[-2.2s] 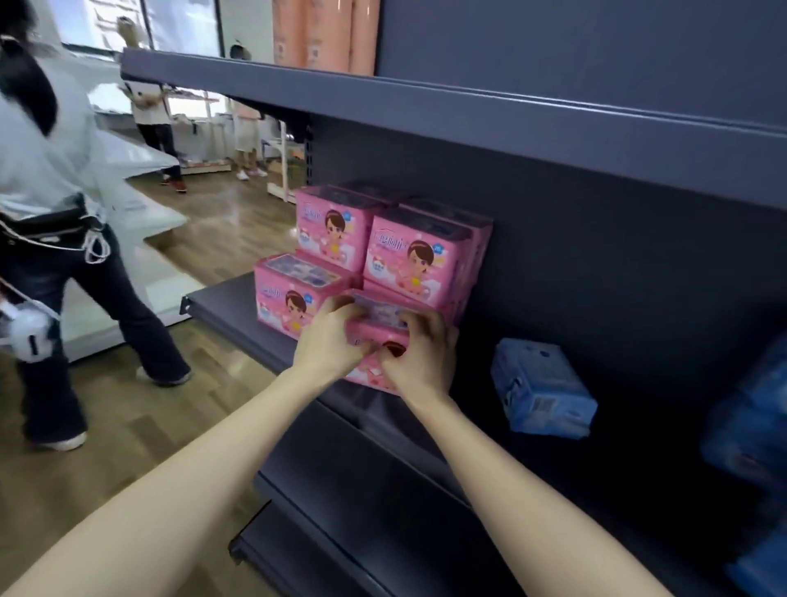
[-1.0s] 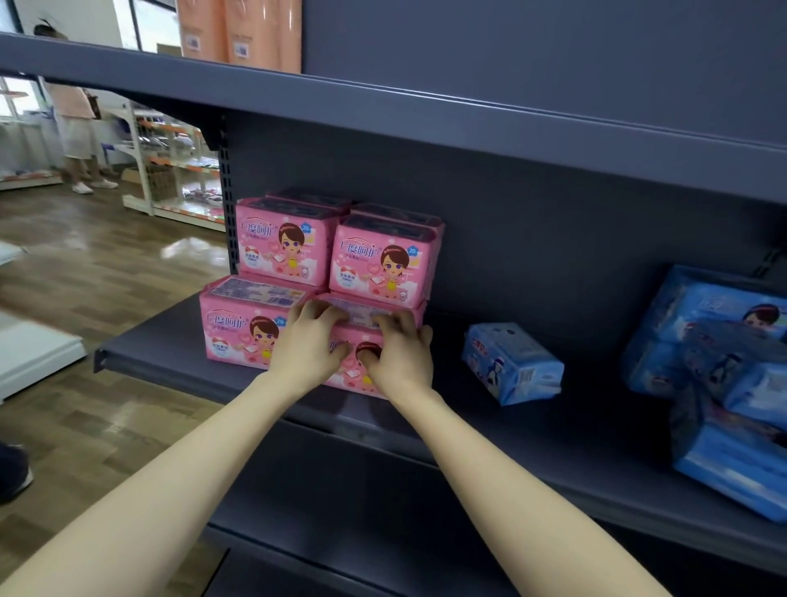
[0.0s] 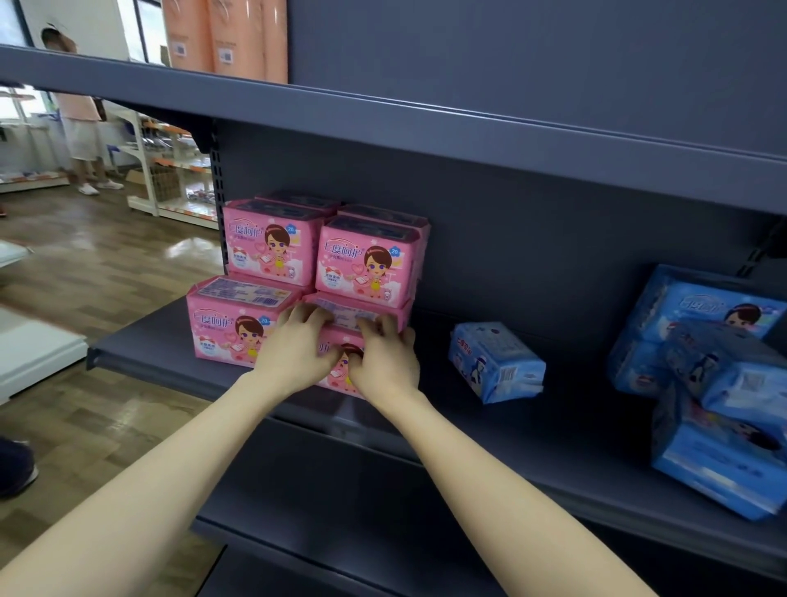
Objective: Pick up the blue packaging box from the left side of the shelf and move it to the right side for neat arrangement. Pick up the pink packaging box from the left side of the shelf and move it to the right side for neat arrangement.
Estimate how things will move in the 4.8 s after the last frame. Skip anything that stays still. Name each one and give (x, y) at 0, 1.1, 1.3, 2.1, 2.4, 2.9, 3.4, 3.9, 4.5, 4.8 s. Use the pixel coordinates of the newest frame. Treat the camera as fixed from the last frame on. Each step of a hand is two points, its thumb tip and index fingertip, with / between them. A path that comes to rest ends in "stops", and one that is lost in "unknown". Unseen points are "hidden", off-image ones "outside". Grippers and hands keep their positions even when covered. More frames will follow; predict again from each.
light blue pad pack with barcode end: (497, 362) (489, 349) (494, 358) (499, 361) (510, 360) (625, 302) outside outside outside outside
left hand: (337, 349)/(328, 319) (468, 365)/(474, 345) (483, 367)/(483, 344) (495, 371)/(473, 314) (517, 377)/(508, 330) (608, 326)/(611, 275) outside outside outside outside
right hand: (353, 351)/(361, 313) (489, 372)/(496, 358) (522, 380)/(523, 361) (530, 372)/(529, 344) (524, 368)/(530, 339) (624, 334)/(645, 291) outside outside outside outside

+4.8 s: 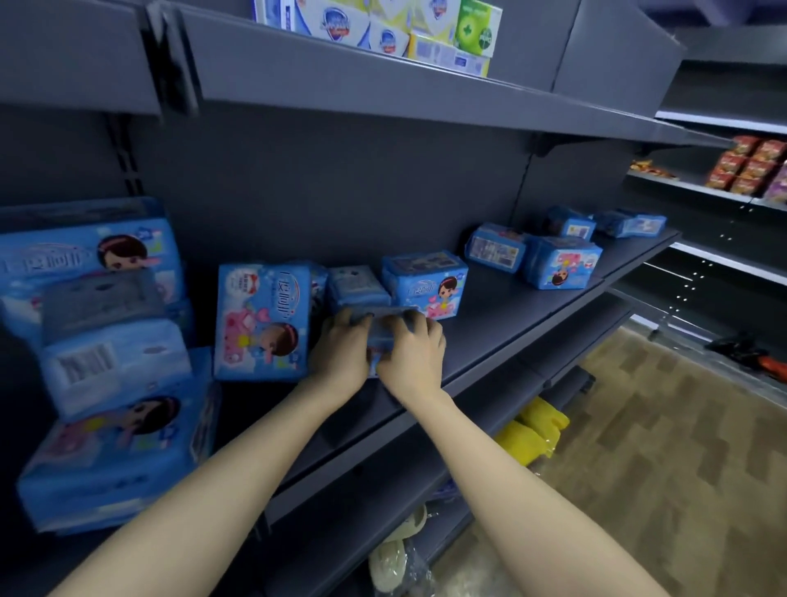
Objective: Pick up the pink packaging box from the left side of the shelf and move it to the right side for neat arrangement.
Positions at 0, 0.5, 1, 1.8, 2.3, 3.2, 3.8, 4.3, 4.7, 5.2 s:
light blue pad pack with barcode end: (111, 345) (111, 345) (102, 344) (190, 265) (376, 281) (378, 296) stops
blue pad pack with cartoon girl: (120, 449) (120, 449) (120, 449) (120, 449) (120, 449) (120, 449) (123, 452) (43, 452) outside outside
left hand: (368, 345)/(367, 308) (264, 269)/(269, 227) (24, 333)/(24, 279) (178, 319)/(177, 237) (369, 314)/(375, 262) (225, 323)/(225, 277) (106, 409)/(76, 403) (38, 473)/(29, 438) outside outside
right hand: (385, 351)/(387, 316) (300, 295)/(299, 251) (110, 328)/(112, 269) (204, 312)/(194, 245) (386, 317)/(381, 274) (278, 350)/(260, 318) (176, 411)/(193, 429) (64, 452)/(96, 418) outside outside

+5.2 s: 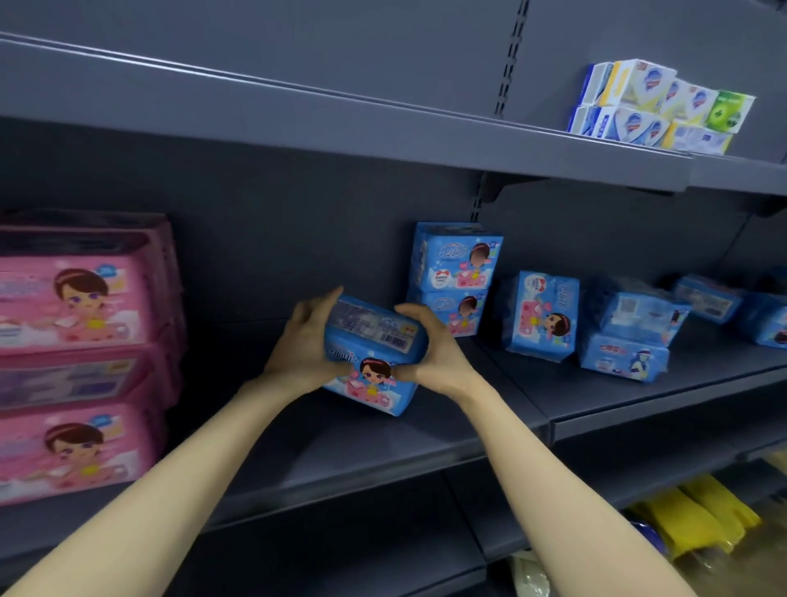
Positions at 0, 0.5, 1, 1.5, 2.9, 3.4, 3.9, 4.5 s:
blue pad pack with cartoon girl: (371, 354) (350, 363) (344, 363) (301, 322) (305, 314) stops
left hand: (354, 370)/(339, 285) (340, 369)/(319, 311) (331, 360)/(327, 320) (292, 322)/(288, 287) (299, 312)/(290, 280) (347, 296)/(337, 268) (434, 291)/(427, 262) (448, 277)/(439, 244)
right hand: (388, 374)/(393, 311) (362, 367)/(359, 311) (353, 354)/(346, 321) (309, 322)/(305, 289) (313, 312)/(308, 282) (368, 288)/(364, 254) (466, 287)/(463, 249) (502, 274)/(497, 239)

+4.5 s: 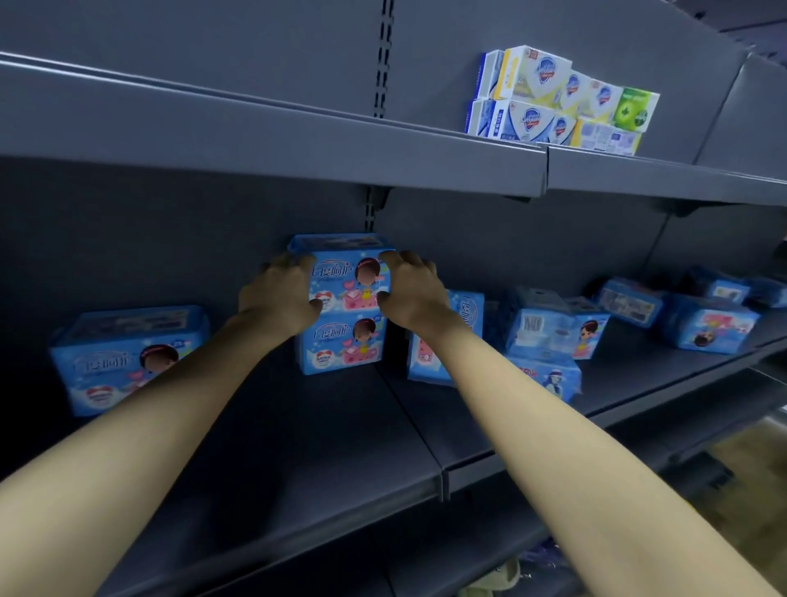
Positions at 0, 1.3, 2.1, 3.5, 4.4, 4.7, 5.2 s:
blue pad pack with cartoon girl: (344, 273) (343, 274) (295, 277) (174, 414) (121, 314) (114, 297) (124, 285)
left hand: (320, 302)/(311, 261) (333, 284)/(313, 241) (278, 288)/(253, 239) (156, 434)/(130, 375) (94, 331)/(73, 269) (88, 310)/(65, 251) (96, 292)/(80, 239)
right hand: (386, 295)/(383, 254) (366, 282)/(371, 240) (305, 295)/(320, 242) (182, 426)/(192, 361) (150, 320)/(145, 272) (159, 304)/(134, 253) (171, 288)/(147, 245)

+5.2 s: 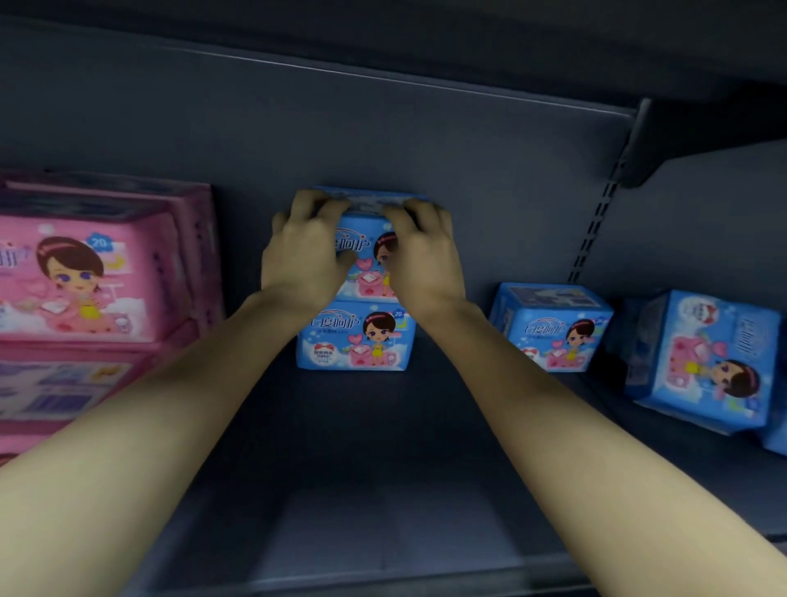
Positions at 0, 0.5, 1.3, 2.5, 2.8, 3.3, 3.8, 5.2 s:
blue pad pack with cartoon girl: (552, 327) (552, 327) (552, 327) (552, 327) (552, 327) (559, 329) (550, 328) (551, 377)
left hand: (347, 250)/(340, 195) (353, 251)/(344, 193) (410, 317)/(416, 258) (586, 355)/(582, 303) (572, 346)/(563, 295) (552, 340)/(539, 286) (547, 335)/(516, 289) (550, 385)/(512, 313)
right hand: (406, 254)/(390, 208) (398, 253)/(391, 204) (448, 319)/(457, 260) (601, 360)/(606, 306) (602, 351)/(604, 294) (593, 347)/(599, 289) (582, 342)/(590, 290) (593, 379)/(600, 328)

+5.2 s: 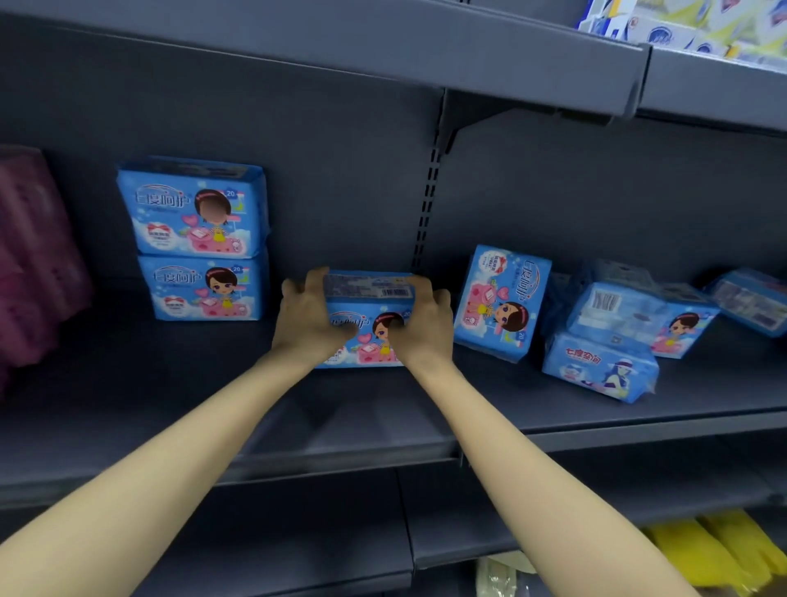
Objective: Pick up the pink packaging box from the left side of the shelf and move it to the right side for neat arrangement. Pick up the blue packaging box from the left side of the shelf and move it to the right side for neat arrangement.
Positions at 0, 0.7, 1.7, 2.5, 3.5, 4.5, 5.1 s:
blue pad pack with cartoon girl: (366, 320) (360, 326) (274, 319) (175, 328) (171, 321) (171, 314) (149, 315)
left hand: (354, 325)/(329, 266) (350, 337)/(328, 277) (263, 328)/(247, 274) (166, 334)/(158, 280) (164, 324)/(159, 277) (169, 318)/(166, 271) (248, 325)/(252, 279)
right hand: (390, 320)/(405, 278) (378, 337)/(392, 278) (293, 320)/(290, 271) (204, 330)/(203, 275) (202, 322)/(201, 272) (206, 320)/(205, 267) (280, 328)/(298, 276)

